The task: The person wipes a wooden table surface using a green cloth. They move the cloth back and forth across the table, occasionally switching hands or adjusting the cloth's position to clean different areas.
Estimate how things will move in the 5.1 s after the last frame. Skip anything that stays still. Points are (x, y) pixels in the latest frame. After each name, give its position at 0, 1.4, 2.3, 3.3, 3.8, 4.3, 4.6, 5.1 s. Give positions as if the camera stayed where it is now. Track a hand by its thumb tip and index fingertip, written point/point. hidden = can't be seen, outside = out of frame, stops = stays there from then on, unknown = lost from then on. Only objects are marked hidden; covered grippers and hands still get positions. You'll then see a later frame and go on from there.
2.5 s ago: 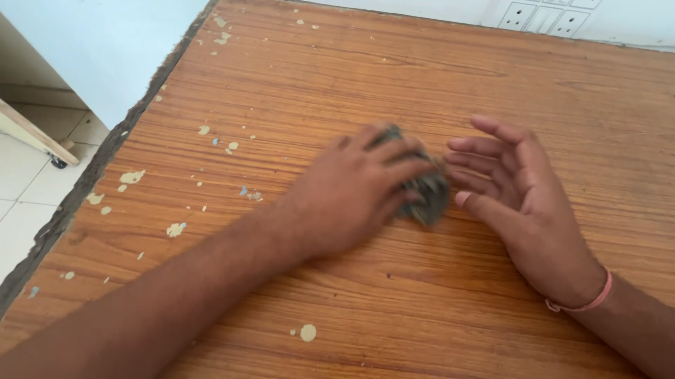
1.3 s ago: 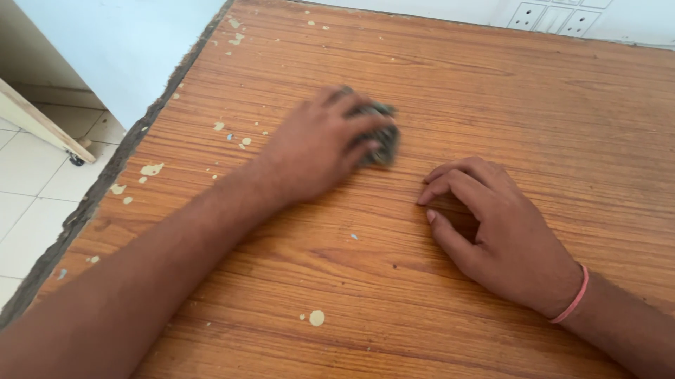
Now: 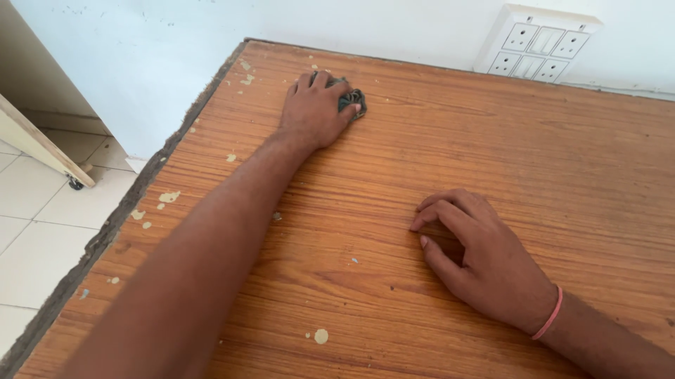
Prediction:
crumpled green cloth: (344, 97) (349, 90) (349, 61) (382, 132) (392, 91) (390, 74) (390, 87) (373, 127)
left hand: (360, 111)/(349, 91) (354, 92)/(344, 71) (354, 66)/(345, 47) (385, 145)/(387, 121) (397, 99)/(392, 64) (393, 80)/(380, 47) (391, 93)/(380, 73) (376, 135)/(365, 115)
right hand: (427, 244)/(423, 229) (426, 238)/(423, 223) (426, 237)/(426, 224) (431, 247)/(432, 231) (427, 236)/(427, 222) (425, 231)/(426, 215) (428, 231)/(429, 216) (428, 241)/(430, 227)

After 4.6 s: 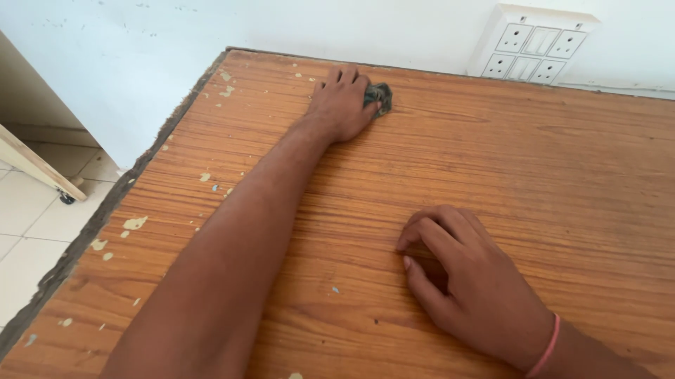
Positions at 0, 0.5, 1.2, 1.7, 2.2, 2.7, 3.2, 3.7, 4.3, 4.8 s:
crumpled green cloth: (376, 99) (356, 144) (270, 125) (282, 67) (368, 77) (413, 147) (379, 231) (365, 184) (395, 131) (357, 280)
left hand: (377, 105)/(365, 84) (358, 153)/(347, 130) (278, 134)/(271, 115) (286, 74)/(269, 52) (375, 84)/(358, 60) (417, 135)/(415, 126) (391, 167)/(394, 123) (338, 141)/(347, 127) (321, 157)/(303, 171) (324, 158)/(310, 166)
right hand: (410, 264)/(411, 247) (409, 276)/(412, 261) (406, 272)/(408, 255) (405, 259)/(403, 244) (405, 257)/(404, 241) (408, 264)/(411, 248) (392, 262)/(393, 213) (363, 209)/(368, 181) (410, 149)/(402, 129) (391, 305)/(367, 280)

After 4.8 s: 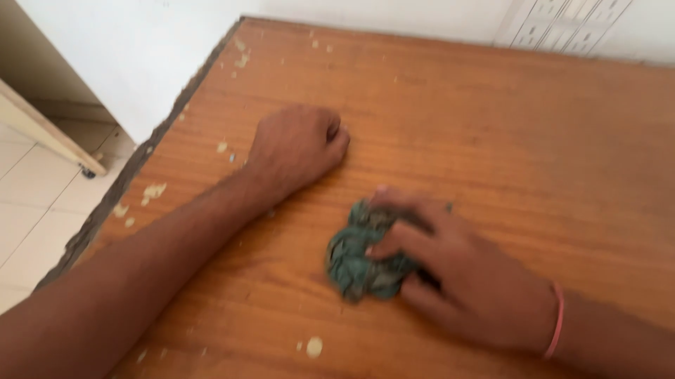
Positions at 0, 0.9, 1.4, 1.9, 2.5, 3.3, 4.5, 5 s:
crumpled green cloth: (374, 253) (403, 209) (325, 267) (252, 298) (431, 322) (386, 235) (300, 177) (310, 113)
left hand: (342, 130)/(327, 138) (346, 138)/(329, 144) (341, 137)/(331, 135) (340, 126)/(329, 127) (341, 138)/(323, 136) (400, 224)/(408, 142) (307, 186)/(317, 147) unknown
right hand: (408, 280)/(385, 253) (438, 234)/(407, 212) (333, 311)/(337, 265) (266, 352)/(270, 312) outside/(445, 357) (405, 260)/(388, 204) (408, 217)/(424, 207) (400, 211)/(415, 202)

